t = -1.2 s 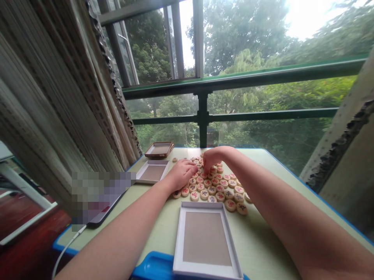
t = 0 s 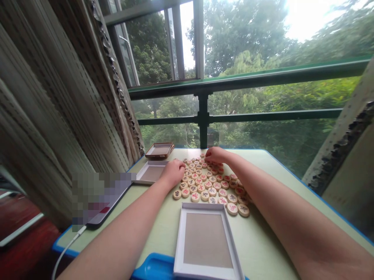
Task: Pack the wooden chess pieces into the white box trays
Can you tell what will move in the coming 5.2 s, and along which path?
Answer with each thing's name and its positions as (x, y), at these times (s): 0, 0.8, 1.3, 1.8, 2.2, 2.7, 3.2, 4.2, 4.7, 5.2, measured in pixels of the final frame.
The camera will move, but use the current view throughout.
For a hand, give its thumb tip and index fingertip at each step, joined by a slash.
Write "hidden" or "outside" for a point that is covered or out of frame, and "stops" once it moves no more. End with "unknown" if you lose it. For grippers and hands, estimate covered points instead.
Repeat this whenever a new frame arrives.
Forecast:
left hand: (182, 166)/(186, 168) (183, 167)/(187, 168) (174, 167)/(184, 160) (176, 169)/(186, 163) (176, 170)/(186, 167) (181, 165)/(188, 161) (178, 165)/(184, 162) unknown
right hand: (205, 160)/(206, 159) (219, 160)/(223, 160) (218, 163)/(220, 162) (224, 163)/(220, 161) (229, 165)/(226, 162) (218, 149)/(221, 145) (200, 151)/(205, 155) (192, 161)/(189, 160) (200, 159)/(199, 159) (208, 154)/(205, 155)

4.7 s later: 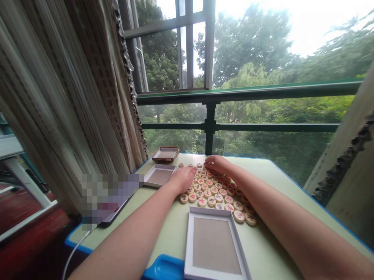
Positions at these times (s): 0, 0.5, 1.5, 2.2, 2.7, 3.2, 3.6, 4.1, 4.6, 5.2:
left hand: (196, 167)/(196, 172) (196, 167)/(196, 172) (196, 167)/(196, 172) (195, 167)/(196, 168) (196, 165)/(197, 171) (206, 182)/(200, 184) (208, 193)/(206, 190) (207, 185)/(206, 186) (211, 190)/(210, 190) (209, 215)/(215, 186)
right hand: (205, 165)/(204, 165) (214, 161)/(210, 161) (224, 161)/(223, 161) (228, 163)/(230, 167) (200, 161)/(203, 164) (235, 187)/(234, 188) (230, 193)/(226, 191) (224, 194)/(223, 193) (224, 194)/(226, 193) (234, 201)/(229, 199)

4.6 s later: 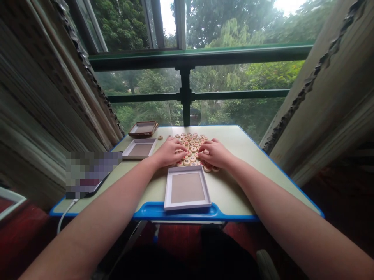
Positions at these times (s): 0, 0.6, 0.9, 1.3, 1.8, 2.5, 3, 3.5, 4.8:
left hand: (187, 153)/(187, 154) (185, 171)/(190, 150) (181, 178)/(187, 151) (185, 154)/(186, 144) (177, 147)/(176, 145) (182, 147)/(184, 145) (182, 146)/(179, 135) (180, 144)/(180, 139) (179, 148)/(180, 148)
right hand: (198, 154)/(200, 154) (205, 158)/(202, 158) (204, 159)/(200, 155) (201, 156)/(199, 154) (194, 166)/(195, 167) (202, 144)/(198, 144) (211, 141)/(211, 139) (202, 146)/(204, 140) (199, 156)/(196, 153)

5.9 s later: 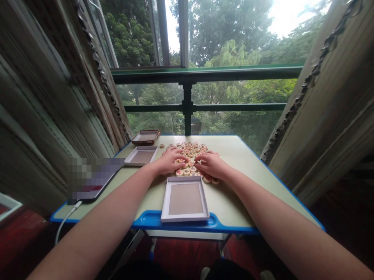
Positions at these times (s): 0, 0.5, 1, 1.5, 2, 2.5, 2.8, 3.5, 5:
left hand: (185, 164)/(187, 161) (186, 161)/(186, 160) (190, 169)/(193, 166) (187, 159)/(190, 160) (167, 143)/(172, 136) (176, 145)/(179, 143) (188, 152)/(191, 152) (189, 156)/(193, 154) (176, 152)/(178, 151)
right hand: (196, 164)/(194, 163) (200, 157)/(198, 156) (212, 155)/(210, 156) (198, 179)/(196, 177) (203, 156)/(202, 158) (209, 150)/(210, 146) (210, 149)/(208, 148) (208, 148)/(207, 150) (194, 162)/(193, 158)

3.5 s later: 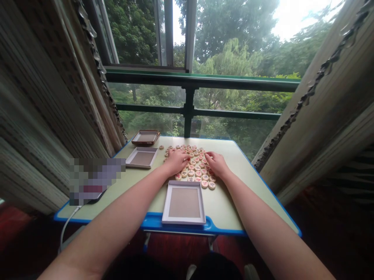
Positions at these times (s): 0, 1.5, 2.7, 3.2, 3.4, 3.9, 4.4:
round wooden chess piece with red character: hidden (194, 165) (182, 203) stops
left hand: (188, 160)/(191, 158) (176, 157)/(178, 156) (168, 155)/(177, 156) (178, 160)/(182, 160) (180, 164)/(182, 166) (180, 160)/(181, 163) (179, 160)/(180, 163)
right hand: (206, 154)/(205, 154) (193, 168)/(191, 163) (194, 195)/(186, 199) (187, 189)/(183, 188) (193, 172)/(188, 170) (210, 159)/(205, 156) (208, 160)/(205, 157)

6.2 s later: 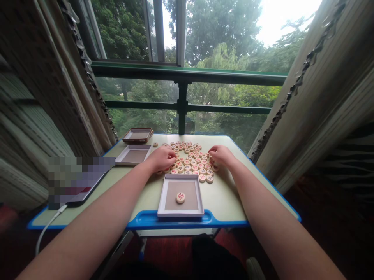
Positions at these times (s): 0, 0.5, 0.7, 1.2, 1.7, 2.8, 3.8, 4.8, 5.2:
round wooden chess piece with red character: hidden hidden hidden hidden hidden hidden (172, 145) (179, 161) (170, 181)
left hand: (175, 158)/(176, 160) (176, 159)/(177, 159) (175, 158)/(177, 158) (172, 151)/(173, 146) (167, 150)/(168, 147) (184, 162)/(188, 159) (177, 146)/(176, 143) (177, 154)/(179, 155) (168, 169)/(161, 173)
right hand: (211, 155)/(208, 155) (207, 160)/(203, 160) (207, 160)/(204, 158) (202, 165)/(200, 164) (206, 154)/(205, 154) (204, 152)/(200, 150) (193, 154)/(193, 153) (180, 166)/(178, 163) (173, 184)/(170, 181)

